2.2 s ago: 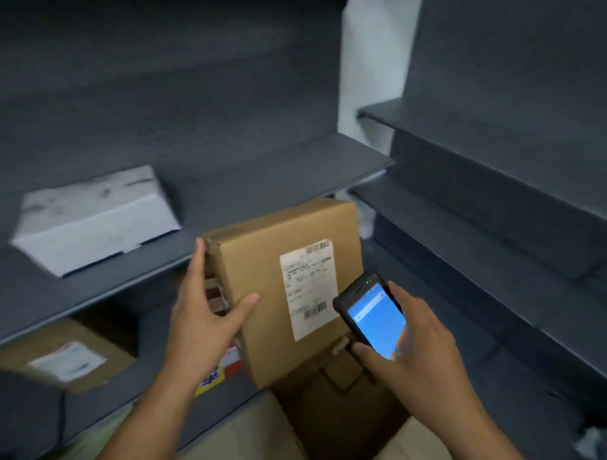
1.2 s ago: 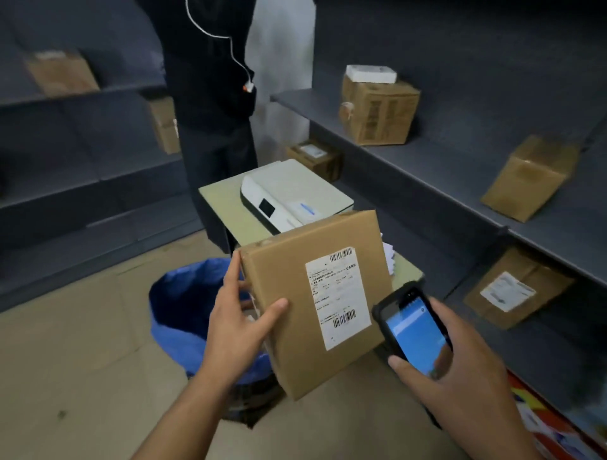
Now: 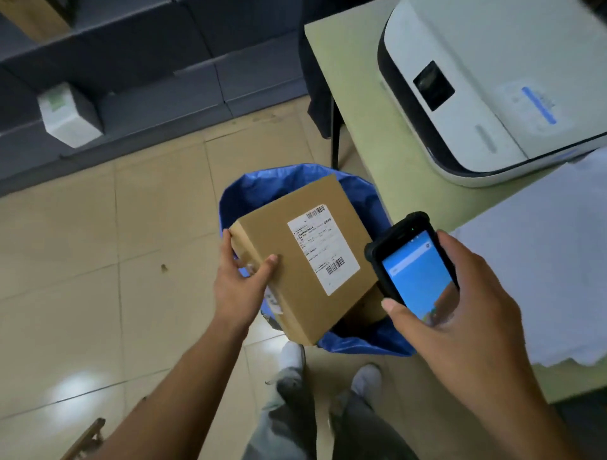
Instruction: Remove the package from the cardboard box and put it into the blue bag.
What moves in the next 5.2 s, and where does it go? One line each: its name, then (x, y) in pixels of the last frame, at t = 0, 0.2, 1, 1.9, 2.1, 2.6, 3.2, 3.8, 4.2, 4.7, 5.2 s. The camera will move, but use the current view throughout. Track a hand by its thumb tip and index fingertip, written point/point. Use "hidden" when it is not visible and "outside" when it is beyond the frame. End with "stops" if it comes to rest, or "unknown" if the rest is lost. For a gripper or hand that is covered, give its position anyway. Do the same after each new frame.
black handheld scanner phone: (415, 270) (387, 266) (379, 256) hidden hidden hidden hidden hidden hidden hidden outside
large flat brown package with white label: (305, 256) (316, 258) (329, 258) (329, 258) (329, 258) (329, 258) hidden hidden hidden hidden hidden
left hand: (274, 254)/(229, 224) (294, 239)/(254, 217) (250, 247)/(246, 195) outside unknown
right hand: (384, 311)/(435, 238) (359, 302)/(399, 242) (350, 293)/(395, 226) unknown

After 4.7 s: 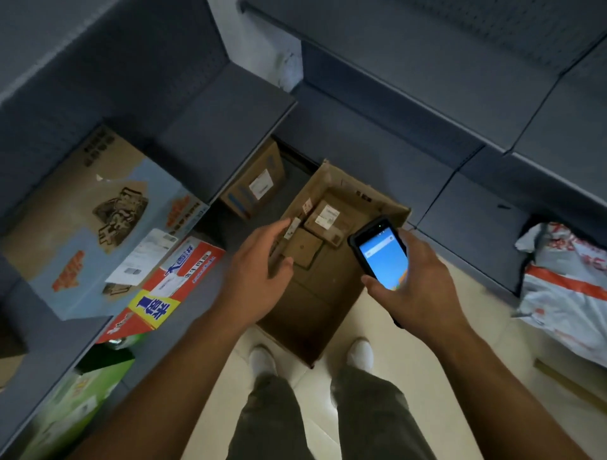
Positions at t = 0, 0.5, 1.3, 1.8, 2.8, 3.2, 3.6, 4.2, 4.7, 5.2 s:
black handheld scanner phone: (383, 255) (347, 255) (341, 254) stops
small brown package with green edges: (303, 248) (303, 248) (303, 248) (302, 247) (309, 243) (308, 245) (318, 263) (319, 266) (328, 270) (321, 281)
left hand: (290, 259)/(288, 218) (296, 252)/(297, 233) (316, 264)/(312, 250) (314, 269)/(318, 245) (315, 265)/(315, 241) (316, 269)/(316, 244) (321, 274)/(319, 251) (317, 275)/(308, 246) (321, 285)/(319, 264) (306, 282)/(317, 270)
right hand: (359, 281)/(395, 234) (334, 273)/(356, 242) (334, 269)/(345, 242) (335, 275)/(345, 248) (332, 273)/(341, 245) (333, 275)/(341, 247) (332, 274)/(339, 246) (331, 274)/(339, 247) (332, 272)/(342, 245) (334, 270)/(344, 244)

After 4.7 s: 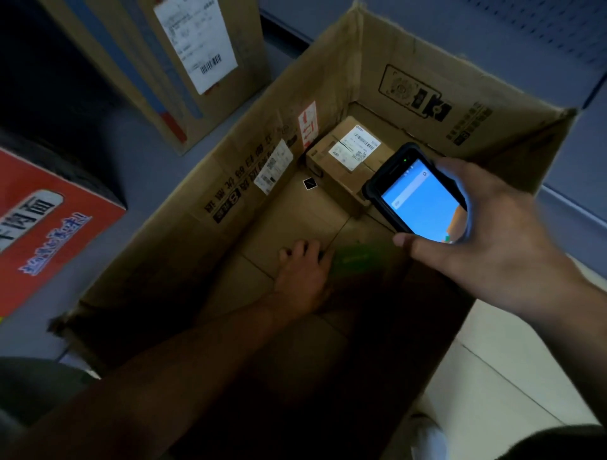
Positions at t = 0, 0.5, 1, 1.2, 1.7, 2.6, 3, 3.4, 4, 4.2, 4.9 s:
black handheld scanner phone: (419, 198) (433, 187) (432, 196) (429, 196) (414, 206) (400, 210) (539, 32) hidden hidden hidden hidden
small brown package with green edges: (349, 258) (334, 283) (309, 272) (306, 272) (291, 184) (284, 155) outside hidden hidden hidden hidden
left hand: (332, 290)/(329, 246) (298, 283)/(325, 257) (312, 260)/(313, 253) (306, 262)/(298, 213) (283, 198)/(274, 115) (269, 182)/(243, 91) unknown
right hand: (394, 249)/(429, 160) (408, 241)/(450, 146) (408, 250)/(449, 156) (406, 249)/(444, 156) (395, 259)/(423, 170) (376, 262)/(410, 173) (461, 169)/outside unknown

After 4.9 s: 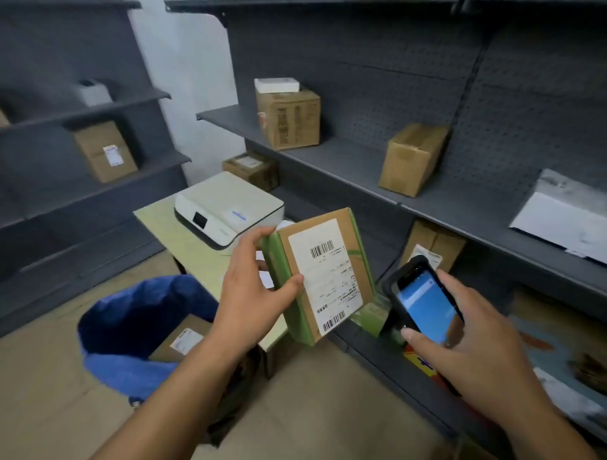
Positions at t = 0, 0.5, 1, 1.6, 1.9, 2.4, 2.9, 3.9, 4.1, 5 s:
black handheld scanner phone: (426, 305) (193, 263) (171, 235) (175, 269) (170, 284) (159, 277) (129, 228) (168, 229) (225, 266) hidden
small brown package with green edges: (320, 275) (43, 234) (87, 230) (138, 287) (130, 302) (105, 295) (105, 295) hidden hidden hidden
left hand: (301, 278)/(275, 232) (92, 254)/(60, 216) (94, 260)/(72, 239) (136, 310)/(124, 296) (129, 321)/(119, 308) (105, 312)/(107, 292) (93, 251)/(96, 231) (169, 216)/(183, 190) (222, 237)/(239, 210) outside
right hand: (403, 332)/(433, 267) (171, 288)/(207, 233) (159, 252)/(176, 223) (167, 282)/(178, 259) (162, 297)/(172, 273) (152, 292)/(161, 268) (119, 245)/(136, 215) (141, 250)/(187, 210) (193, 285)/(253, 245) unknown

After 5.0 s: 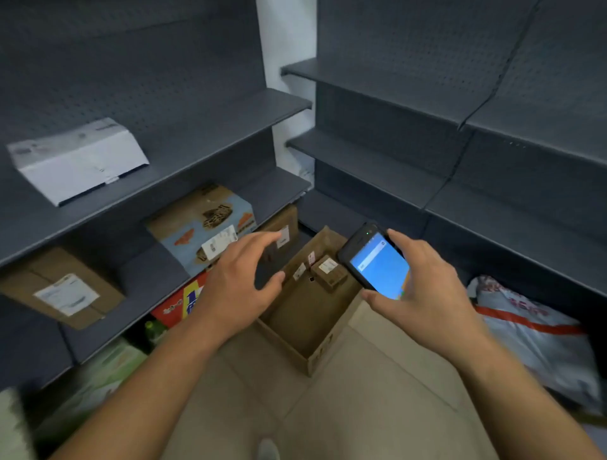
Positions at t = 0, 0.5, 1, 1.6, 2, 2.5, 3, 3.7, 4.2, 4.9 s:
black handheld scanner phone: (377, 263) (357, 194) (330, 165) (351, 197) (346, 237) (343, 259) hidden hidden hidden (350, 239)
small brown taped package with QR codes: (329, 270) (329, 270) (329, 270) (329, 270) (329, 270) (329, 270) hidden hidden hidden (313, 229)
left hand: (282, 273)/(279, 234) (287, 200)/(290, 174) (278, 180)/(278, 164) (317, 201)/(310, 192) (318, 248)/(315, 234) (323, 268)/(319, 260) unknown
right hand: (362, 296)/(387, 231) (342, 215)/(371, 170) (319, 181)/(339, 150) (346, 208)/(358, 189) (340, 246)/(351, 230) (338, 269)/(344, 251) unknown

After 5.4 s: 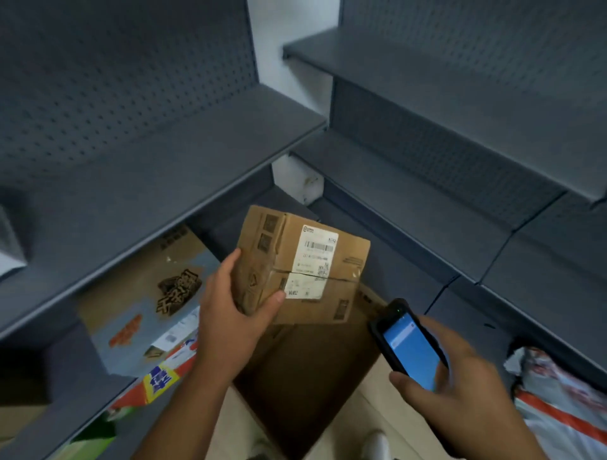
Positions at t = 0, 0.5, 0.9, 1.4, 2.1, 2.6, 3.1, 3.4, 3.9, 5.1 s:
black handheld scanner phone: (411, 350) (316, 395) (245, 448) (260, 450) outside outside hidden hidden hidden hidden
small brown taped package with QR codes: (302, 267) (131, 296) (29, 366) (10, 423) hidden hidden hidden hidden hidden hidden
left hand: (281, 298)/(240, 248) (192, 313)/(130, 257) (141, 355)/(68, 304) (128, 383)/(56, 332) outside unknown
right hand: (386, 386)/(406, 316) (277, 434)/(324, 344) outside/(259, 399) outside/(278, 377) outside/(264, 404) outside unknown

